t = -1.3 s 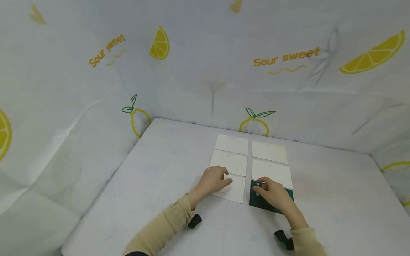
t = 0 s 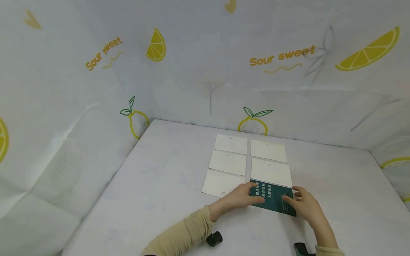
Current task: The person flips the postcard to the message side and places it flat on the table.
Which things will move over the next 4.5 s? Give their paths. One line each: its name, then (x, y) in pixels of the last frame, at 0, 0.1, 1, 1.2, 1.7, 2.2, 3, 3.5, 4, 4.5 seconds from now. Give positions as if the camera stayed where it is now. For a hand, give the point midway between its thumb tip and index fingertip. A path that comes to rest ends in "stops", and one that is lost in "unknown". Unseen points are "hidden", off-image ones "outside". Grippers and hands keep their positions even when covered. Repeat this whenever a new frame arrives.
postcard with dark green front and white back: (272, 198) (272, 198) (269, 193) (269, 192) (270, 186) (273, 180) (274, 179) (271, 189) (271, 196) (270, 198)
left hand: (266, 193) (265, 193) (253, 185) (252, 180) (253, 177) (254, 176) (258, 182) (260, 189) (259, 194) (259, 195)
right hand: (294, 192) (294, 193) (296, 194) (297, 191) (299, 184) (304, 181) (302, 184) (295, 191) (294, 198) (293, 200)

